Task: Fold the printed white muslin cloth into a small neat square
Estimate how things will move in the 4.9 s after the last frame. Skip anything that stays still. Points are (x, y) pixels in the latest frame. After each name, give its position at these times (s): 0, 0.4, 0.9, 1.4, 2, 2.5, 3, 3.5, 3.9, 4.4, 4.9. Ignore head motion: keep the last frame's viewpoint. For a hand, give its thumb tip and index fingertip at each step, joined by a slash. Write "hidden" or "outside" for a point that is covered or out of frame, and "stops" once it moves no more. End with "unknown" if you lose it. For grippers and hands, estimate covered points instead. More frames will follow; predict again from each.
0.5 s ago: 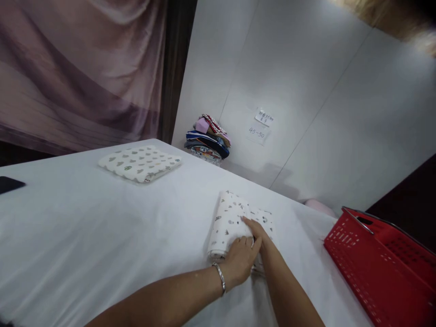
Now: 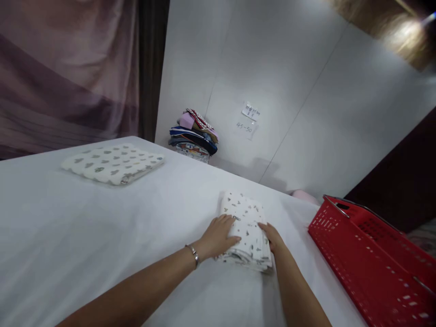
folded white small-print muslin cloth: (243, 229) (245, 229) (245, 227) (245, 229) (246, 229) (233, 232) (224, 231) (222, 225) stops
left hand: (239, 239)/(238, 222) (236, 264)/(241, 237) (229, 252)/(238, 238) (222, 253)/(234, 244) (220, 253)/(230, 246) (201, 226)/(211, 216) (203, 233)/(208, 223) (213, 278)/(226, 256) (212, 274)/(227, 255) (213, 275)/(227, 256) (215, 272)/(224, 259)
right hand: (257, 221)/(258, 218) (260, 223)/(261, 219) (263, 240)/(270, 227) (266, 246)/(272, 234) (267, 249)/(274, 240) (242, 265)/(255, 247) (270, 226)/(269, 223) (258, 222)/(258, 224) (257, 221)/(259, 226) (258, 217)/(259, 219) (257, 221)/(260, 225)

